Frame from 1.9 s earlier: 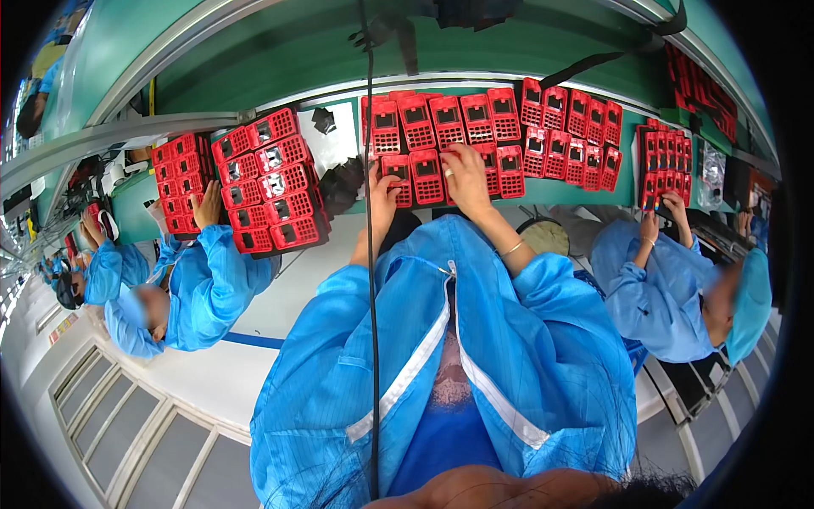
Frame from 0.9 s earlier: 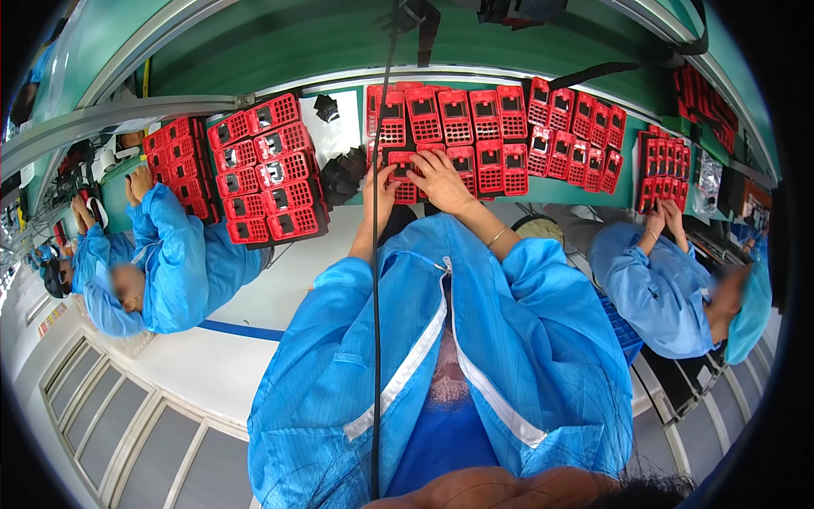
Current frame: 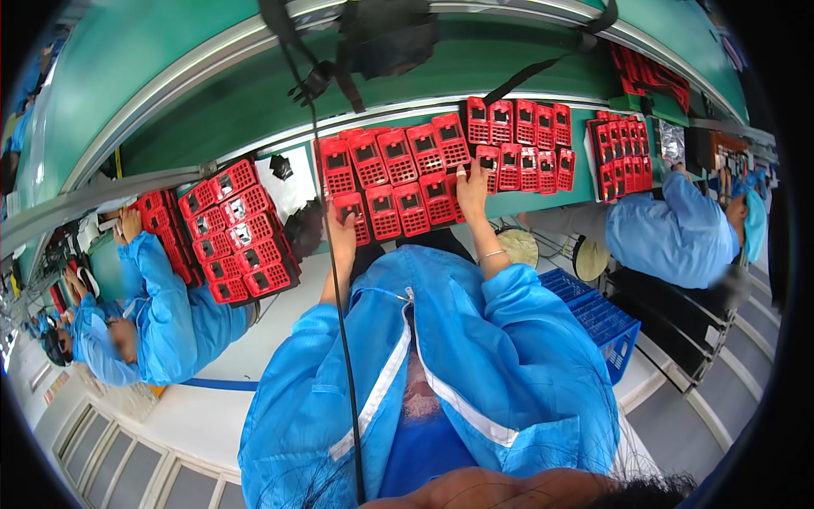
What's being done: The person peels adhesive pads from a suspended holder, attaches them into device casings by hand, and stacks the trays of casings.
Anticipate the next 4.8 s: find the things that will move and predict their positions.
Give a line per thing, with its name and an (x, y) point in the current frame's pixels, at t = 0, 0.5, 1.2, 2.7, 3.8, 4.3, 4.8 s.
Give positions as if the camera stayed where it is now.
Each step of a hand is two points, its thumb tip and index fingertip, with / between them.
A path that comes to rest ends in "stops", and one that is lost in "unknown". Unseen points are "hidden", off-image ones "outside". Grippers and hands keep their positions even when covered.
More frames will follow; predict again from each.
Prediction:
black tray of red casings: (396, 178) (499, 155) (514, 147) (523, 147) stops
red keypad casing: hidden (432, 144) (432, 144) (415, 178) (431, 191) (421, 192) (441, 148)
left hand: (353, 216)/(335, 197) (447, 179)/(430, 153) (467, 179)/(446, 156) (411, 193)/(408, 170) (421, 183)/(419, 170) (417, 190)/(415, 179) (425, 189)/(414, 172)
right hand: (461, 167)/(472, 157) (549, 161)/(548, 157) (561, 143)/(568, 136) (413, 172)/(412, 162) (438, 87)/(448, 83) (440, 131)/(448, 110) (450, 140)/(453, 141)

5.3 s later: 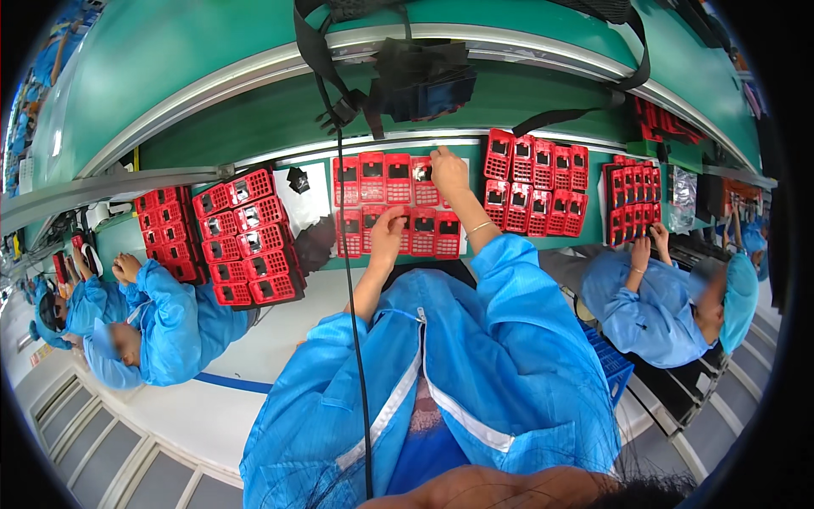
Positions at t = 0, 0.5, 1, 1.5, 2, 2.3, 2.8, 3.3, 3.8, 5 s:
red keypad casing: (424, 181) (418, 189) (423, 191) (418, 195) (415, 192) (419, 183) (410, 170) stops
left hand: (403, 220)/(401, 208) (414, 207)/(414, 193) (420, 206)/(420, 188) (418, 197)/(421, 191) (419, 196)/(406, 171) (423, 192)/(410, 166) (409, 204)/(414, 186) (391, 195)/(387, 179) (406, 192)/(398, 175) (399, 190)/(400, 177)
right hand: (433, 160)/(435, 157) (415, 185)/(421, 172) (419, 187)/(417, 177) (425, 184)/(419, 178) (445, 182)/(448, 181) (445, 90)/(466, 78) (403, 148)/(402, 142) (394, 165)/(390, 157) (407, 174)/(410, 158) (408, 187)/(407, 183)

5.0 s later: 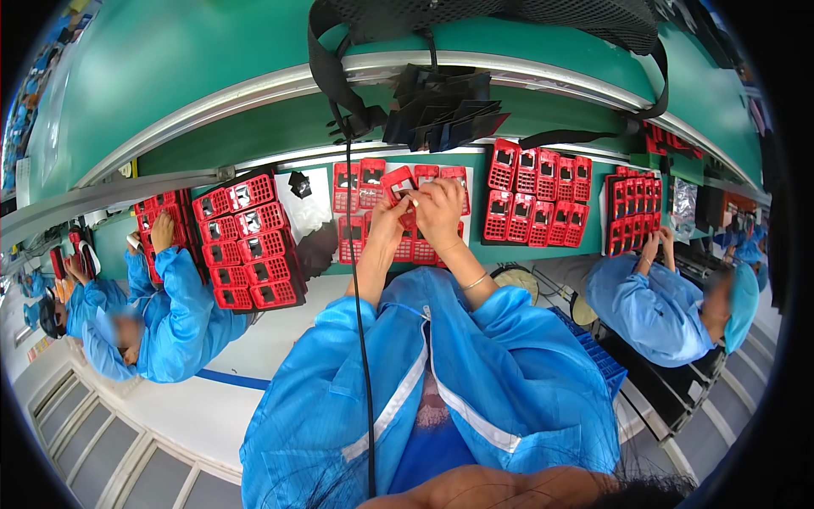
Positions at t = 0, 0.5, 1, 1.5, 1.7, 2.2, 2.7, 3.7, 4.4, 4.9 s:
red keypad casing: (402, 193) (397, 185) (398, 174) stops
red keypad casing: (371, 182) (371, 182) (371, 182) (366, 186) (376, 191) (399, 198) (397, 205) (371, 180) (370, 172) (370, 172)
red keypad casing: (346, 186) (346, 186) (346, 186) (346, 186) (346, 186) (346, 186) (346, 186) (346, 186) (334, 187) (378, 192)
left hand: (407, 197)/(408, 185) (392, 190)/(384, 167) (364, 207)/(368, 196) (359, 202)/(351, 187) (384, 202)/(381, 190) (403, 206)/(395, 192) (392, 199)/(394, 189) (373, 183)/(362, 165) (340, 192)/(326, 181) (386, 203)/(372, 180)
right hand: (417, 197)/(416, 193) (475, 131)/(492, 125) (393, 159)/(397, 159) (379, 166)/(376, 161) (383, 181)/(389, 159) (401, 192)/(403, 174) (405, 189)/(399, 186) (467, 149)/(481, 149) (461, 162)/(479, 142) (381, 184)/(384, 162)

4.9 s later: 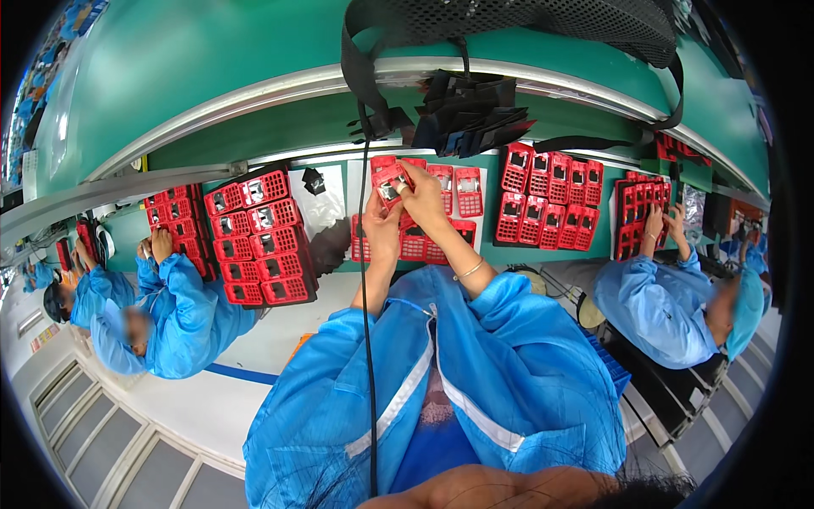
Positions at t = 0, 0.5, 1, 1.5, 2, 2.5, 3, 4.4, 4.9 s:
red keypad casing: (393, 191) (410, 193) (402, 198) (391, 197) (395, 190) (359, 183) (353, 186) stops
red keypad casing: (464, 234) (464, 234) (464, 234) (464, 234) (464, 234) (464, 234) (462, 243) (452, 209) (451, 217)
left hand: (401, 202)/(387, 180) (413, 203)/(404, 181) (395, 193)/(400, 183) (386, 194)/(391, 187) (390, 187)/(394, 180) (355, 183)/(351, 167) (361, 200)/(353, 186) (451, 214)/(450, 200) (447, 215)/(452, 204)
right hand: (396, 184)/(400, 162) (406, 188)/(404, 172) (410, 179)/(402, 168) (399, 192)/(402, 185) (423, 197)/(419, 194) (518, 121)/(544, 99) (473, 229)/(480, 224) (466, 203)/(467, 185) (461, 204)/(460, 189)

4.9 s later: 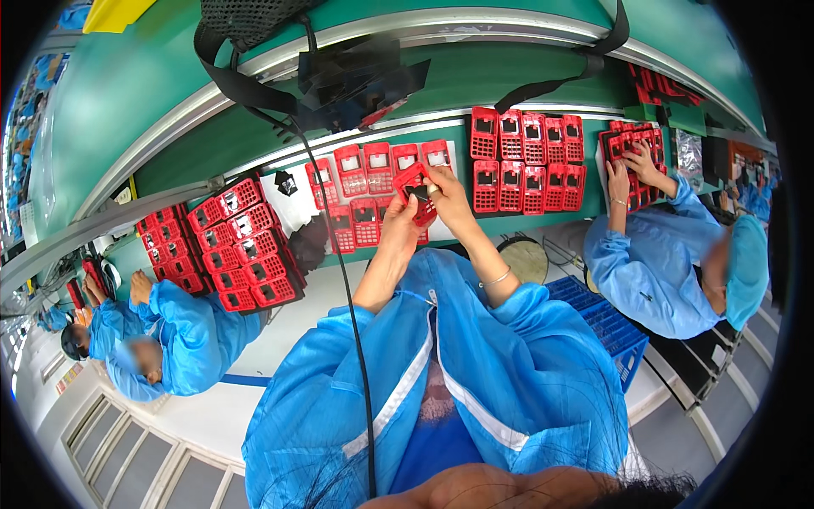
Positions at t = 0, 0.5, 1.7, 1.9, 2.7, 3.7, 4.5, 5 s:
red keypad casing: (417, 195) (417, 195) hidden hidden hidden hidden (442, 221) (442, 221)
red keypad casing: (414, 226) (414, 226) (414, 226) (412, 221) (403, 211) (409, 205) (405, 222) (404, 227)
left hand: (412, 193)/(416, 181) (418, 192)/(422, 184) (406, 230)/(406, 219) (398, 226)/(398, 216) (414, 208)/(404, 191) (411, 196)/(407, 184) (418, 207)/(407, 187) (407, 224)/(398, 206)
right hand: (425, 180)/(421, 164) (432, 191)/(438, 189) (417, 196)/(419, 192) (413, 194)/(413, 190) (408, 188)/(402, 170) (422, 185)/(417, 173) (437, 191)/(442, 189) (401, 53)/(427, 26)

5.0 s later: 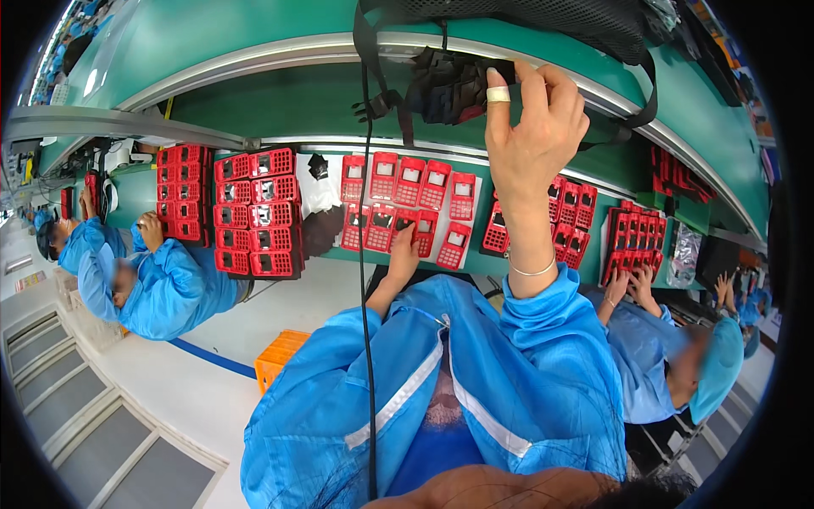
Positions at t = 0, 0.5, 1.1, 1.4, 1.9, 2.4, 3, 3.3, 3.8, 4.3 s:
red keypad casing: (403, 225) (403, 225) (404, 235) (406, 233) (405, 213) (411, 210) (417, 218) (413, 215) (405, 239) (402, 232)
left hand: (416, 241)/(413, 222) (407, 255)/(413, 238) (395, 244)/(398, 231) (396, 244)/(399, 231) (408, 222)/(407, 210) (417, 220)/(414, 207) (413, 215)/(415, 207) (410, 213)/(415, 208) (406, 238)/(395, 221) (383, 247)/(381, 228)
right hand: (489, 77)/(514, 65) (449, 185)/(447, 174) (410, 218)/(411, 214) (414, 214)/(413, 211) (411, 199)/(417, 177) (422, 198)/(422, 182) (427, 202)/(421, 198) (429, 203)/(427, 202) (472, 162)/(481, 161) (490, 129)/(538, 106)

